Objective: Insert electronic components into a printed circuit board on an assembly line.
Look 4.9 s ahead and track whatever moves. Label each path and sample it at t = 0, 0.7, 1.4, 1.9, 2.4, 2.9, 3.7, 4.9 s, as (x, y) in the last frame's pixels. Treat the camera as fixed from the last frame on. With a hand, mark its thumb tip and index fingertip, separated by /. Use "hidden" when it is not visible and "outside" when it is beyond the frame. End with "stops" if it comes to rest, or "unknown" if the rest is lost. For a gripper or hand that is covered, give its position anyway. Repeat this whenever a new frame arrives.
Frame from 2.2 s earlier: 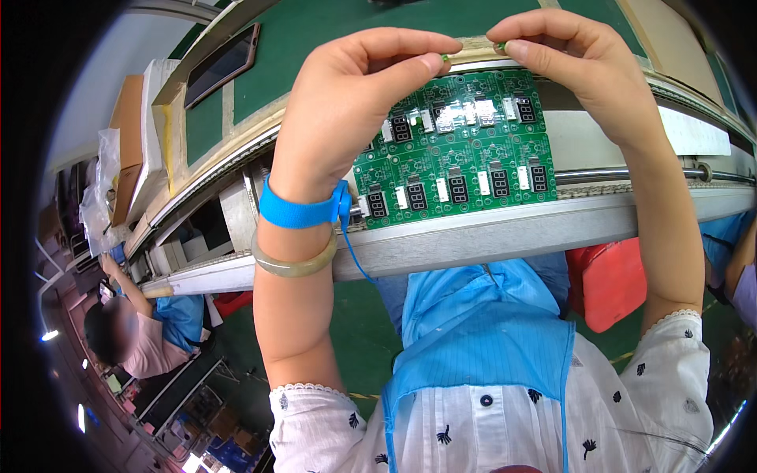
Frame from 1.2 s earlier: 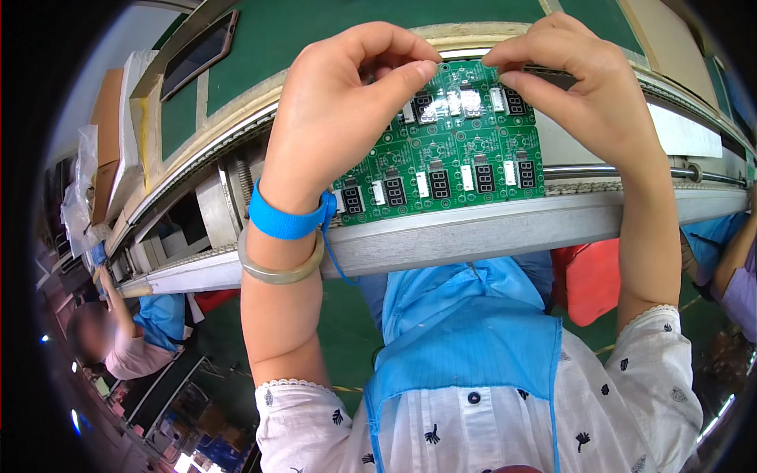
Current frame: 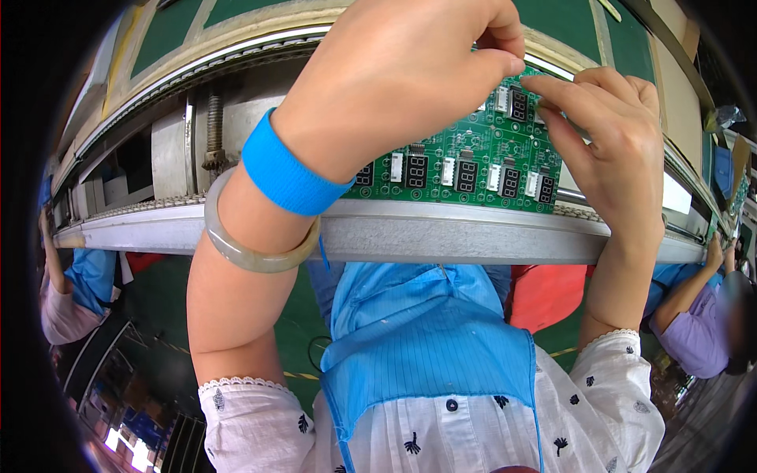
small green electronic component: (523, 63) (520, 64) (517, 66) (503, 71) (494, 90) stops
left hand: (504, 55)/(492, 45) (511, 55)/(492, 44) (507, 64)/(497, 52) (480, 65)/(478, 55) (475, 88)/(474, 77) (473, 88)/(473, 80) (458, 82)/(463, 71) (477, 47)/(471, 34)
right hand: (554, 110)/(535, 84) (556, 109)/(530, 75) (552, 106)/(534, 80) (555, 102)/(544, 97) (582, 88)/(576, 75) (592, 87)/(584, 81) (593, 83)/(580, 84) (607, 74)/(593, 63)

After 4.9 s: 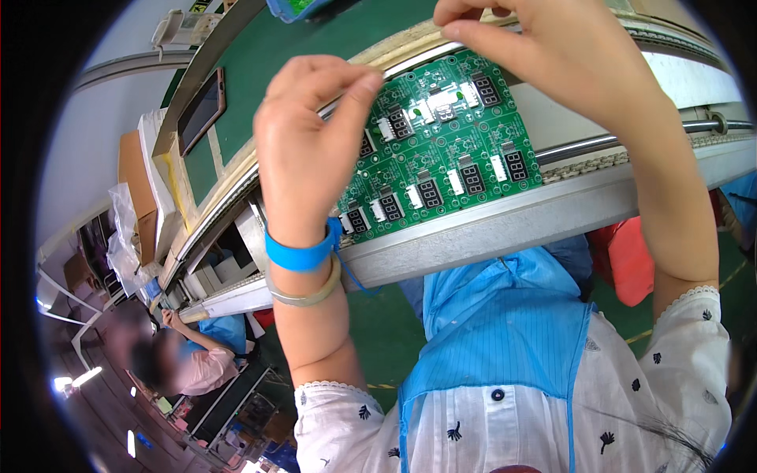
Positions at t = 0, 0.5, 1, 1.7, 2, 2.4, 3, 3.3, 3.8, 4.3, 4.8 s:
small green electronic component: hidden hidden hidden (485, 30) (493, 53) (495, 70) (486, 87) (485, 88) (481, 91) stops
small green electronic component: hidden hidden hidden hidden hidden (307, 112) (293, 123) stops
left hand: (375, 88)/(368, 79) outside outside outside (301, 37)/(313, 22) (296, 123)/(293, 105) (284, 133)/(282, 109) (287, 136)/(283, 116) (282, 141)/(279, 119) stops
right hand: (464, 23)/(458, 20) outside outside (515, 26)/(493, 13) (520, 49)/(501, 38) (526, 64)/(505, 51) (524, 72)/(493, 53) (524, 73)/(492, 51) (525, 71)/(494, 53) (529, 69)/(490, 47) (524, 69)/(487, 47)

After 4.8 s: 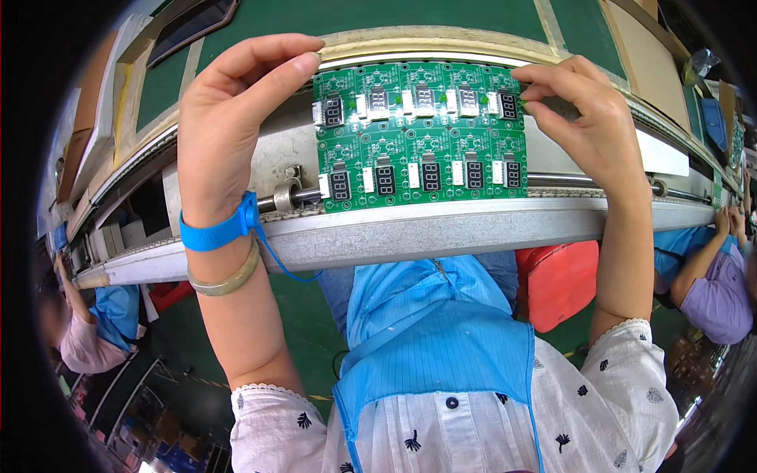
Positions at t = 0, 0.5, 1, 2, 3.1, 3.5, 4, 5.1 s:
small green electronic component: (319, 56) (321, 57) (323, 59) (328, 54) (328, 57) (327, 67) (337, 68) (338, 77)
small green electronic component: hidden hidden hidden hidden (426, 28) (420, 61) (402, 92) (393, 102)
left hand: (303, 66)/(311, 43) (309, 67)/(320, 42) (311, 68)/(323, 44) (319, 62)/(326, 46) (322, 60)/(328, 46) (326, 65)/(335, 52) (329, 69)/(331, 67) (338, 75)/(330, 70)
right hand: (538, 101)/(520, 73) (539, 103)/(517, 76) (532, 101)/(517, 76) outside (442, 28)/(423, 13) (440, 62)/(422, 46) (426, 94)/(402, 74) (420, 104)/(378, 82)

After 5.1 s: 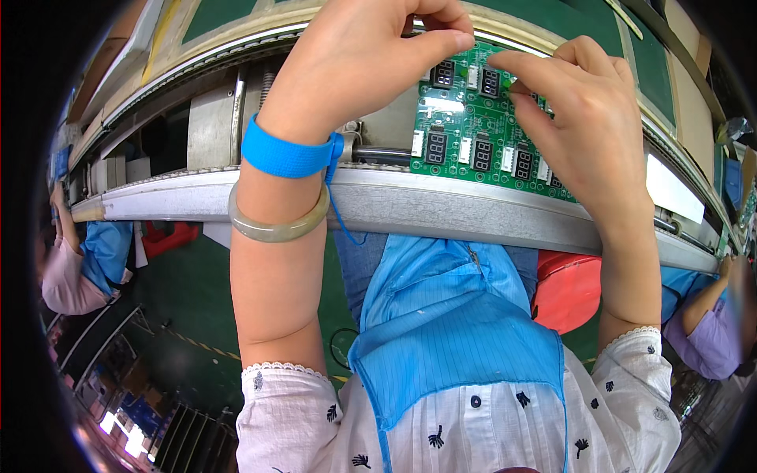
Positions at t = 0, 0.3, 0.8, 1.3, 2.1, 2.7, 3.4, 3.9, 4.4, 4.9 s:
small green electronic component: (472, 40) (472, 42) (475, 61) (465, 79) (464, 82) (475, 71) (475, 71) (475, 71) hidden hidden
small green electronic component: hidden hidden hidden hidden hidden hidden hidden hidden (589, 67) (586, 82)
small green electronic component: hidden hidden hidden hidden hidden hidden hidden hidden (558, 41) (559, 68)
left hand: (467, 39)/(454, 31) (464, 40)/(450, 34) (458, 60)/(454, 51) (442, 76)/(445, 69) (440, 80)/(439, 69) outside outside outside (556, 34)/(558, 27) (551, 64)/(559, 53)
right hand: (526, 94)/(497, 60) (522, 94)/(495, 66) (613, 81)/(620, 62) (595, 65)/(588, 53) (594, 59)/(585, 45) outside outside outside (604, 73)/(591, 58) (597, 89)/(588, 75)

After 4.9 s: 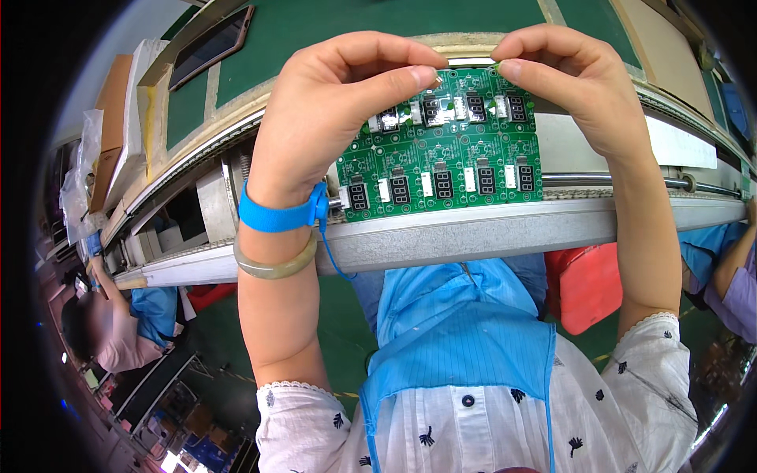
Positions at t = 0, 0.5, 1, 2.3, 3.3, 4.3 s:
small green electronic component: (497, 67) (506, 89) (492, 105) (488, 106) (491, 105) (505, 113)
small green electronic component: (438, 77) (438, 79) (438, 92) hidden (447, 103) (446, 116)
left hand: (423, 80)/(435, 60) (425, 85)/(430, 69) (431, 94)/(428, 82) unknown
right hand: (510, 70)/(499, 58) (519, 89)/(510, 77) (515, 109)/(495, 92) (513, 113)/(484, 95) (510, 108)/(494, 84) (530, 72)/(524, 56)

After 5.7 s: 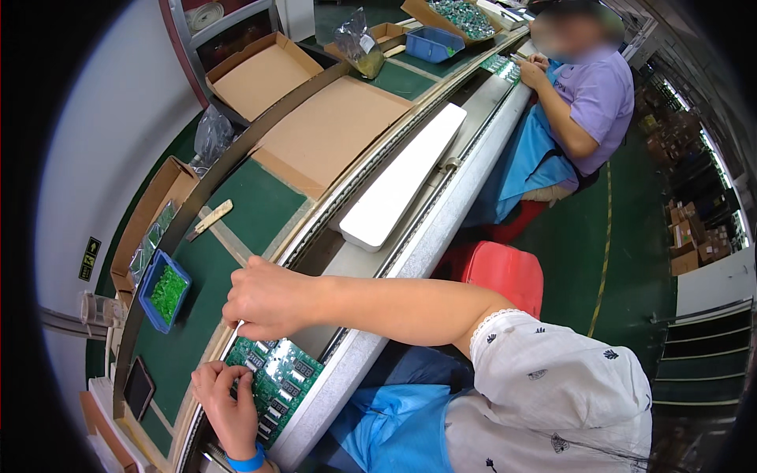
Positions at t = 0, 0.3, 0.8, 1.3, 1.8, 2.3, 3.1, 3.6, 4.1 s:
right hand: (246, 332)/(244, 326) (247, 332)/(245, 326) (249, 332)/(248, 326) (252, 330)/(252, 325) (254, 334)/(254, 327) (258, 332)/(258, 323) (259, 318)/(254, 310) (254, 326)/(256, 317) (255, 325)/(257, 317)

